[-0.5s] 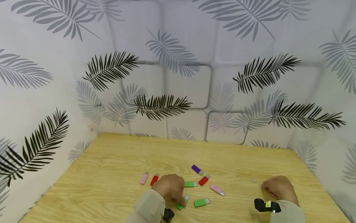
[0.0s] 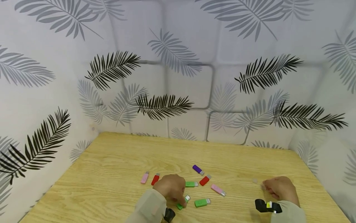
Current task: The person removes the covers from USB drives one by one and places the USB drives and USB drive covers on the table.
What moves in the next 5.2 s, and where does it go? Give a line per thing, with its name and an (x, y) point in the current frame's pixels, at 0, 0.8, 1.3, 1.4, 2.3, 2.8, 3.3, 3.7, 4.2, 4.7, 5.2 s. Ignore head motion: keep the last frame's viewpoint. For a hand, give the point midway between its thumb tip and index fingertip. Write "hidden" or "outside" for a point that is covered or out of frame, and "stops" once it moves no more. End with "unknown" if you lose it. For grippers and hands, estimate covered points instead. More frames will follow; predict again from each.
green USB drive: (184, 202) (182, 199) (182, 179) (183, 176) (189, 167) (189, 164) (192, 165) (193, 167) stops
clear USB cover: (188, 198) (188, 196) (187, 178) (188, 176) (194, 166) (194, 163) (197, 164) (199, 167) hidden hidden hidden
left hand: (183, 195) (181, 191) (182, 175) (184, 172) (186, 162) (185, 159) (187, 160) (189, 160) (189, 161) (194, 164) (193, 164)
right hand: (259, 180) (262, 175) (258, 169) (256, 167) (235, 152) (221, 153) (210, 156) (200, 162) (198, 165) stops

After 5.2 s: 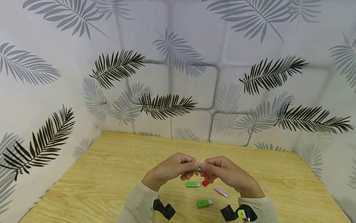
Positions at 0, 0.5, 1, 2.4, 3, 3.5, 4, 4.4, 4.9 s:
green USB drive: (199, 169) (198, 168) (198, 167) (183, 153) (182, 155) (184, 156) (184, 158) (182, 163) (179, 168)
clear USB cover: hidden hidden hidden (232, 159) hidden hidden hidden (235, 156) (244, 162)
left hand: (197, 164) (195, 163) (194, 163) (181, 152) (185, 151) (185, 153) (186, 154) (184, 158) (181, 163)
right hand: (201, 165) (203, 165) (205, 164) (230, 159) (229, 157) (229, 157) (229, 153) (231, 152) (238, 157)

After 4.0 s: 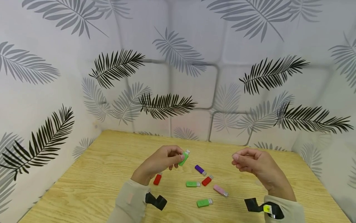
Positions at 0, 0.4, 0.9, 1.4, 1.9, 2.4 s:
green USB drive: (184, 158) (182, 163) (179, 168) (176, 172) (172, 175) (171, 177)
clear USB cover: hidden (235, 155) (244, 162) (247, 167) (247, 170) (250, 174)
left hand: (186, 154) (184, 158) (180, 163) (177, 166) (174, 169) (173, 171)
right hand: (229, 153) (231, 152) (238, 156) (242, 162) (244, 167) (248, 172)

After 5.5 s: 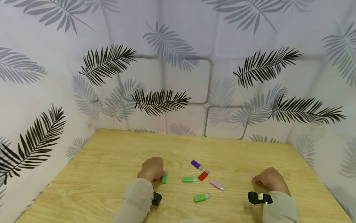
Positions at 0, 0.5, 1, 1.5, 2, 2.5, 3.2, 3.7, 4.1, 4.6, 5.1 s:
green USB drive: (189, 180) (189, 180) (189, 180) (189, 180) (189, 180) (189, 180) (190, 179) (189, 179) (188, 175) (190, 169) (191, 160)
clear USB cover: (195, 179) (195, 179) (195, 179) (195, 179) (195, 179) (195, 179) (195, 179) (194, 179) (193, 175) (195, 169) (196, 159)
left hand: (166, 170) (167, 169) (167, 170) (169, 167) (182, 167) (187, 174) (188, 175) (186, 175) (186, 171) (189, 166) (191, 157)

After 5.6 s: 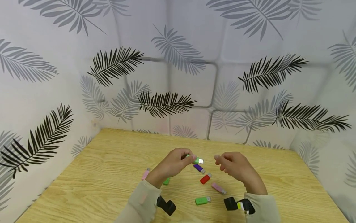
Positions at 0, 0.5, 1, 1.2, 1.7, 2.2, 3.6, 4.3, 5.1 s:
green USB drive: (196, 160) (197, 159) (197, 160) (197, 160) (198, 161) (199, 161) (200, 160) (184, 148) (186, 149)
left hand: (195, 156) (195, 155) (194, 155) (194, 155) (195, 156) (198, 158) (197, 157) (182, 146) (184, 147)
right hand: (213, 157) (203, 157) (200, 158) (201, 158) (202, 158) (202, 159) (205, 158) (227, 152) (221, 154)

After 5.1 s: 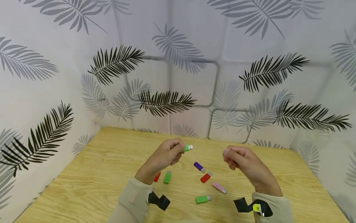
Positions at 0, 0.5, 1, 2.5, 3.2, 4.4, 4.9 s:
green USB drive: (186, 148) (187, 147) (184, 149) (181, 165) (180, 170) (178, 180) (176, 180)
clear USB cover: hidden hidden (221, 153) (246, 161) (253, 170) (261, 185) (260, 189)
left hand: (184, 146) (185, 145) (186, 145) (182, 159) (181, 164) (179, 173) (177, 173)
right hand: (222, 153) (219, 152) (220, 151) (241, 156) (249, 166) (258, 180) (258, 184)

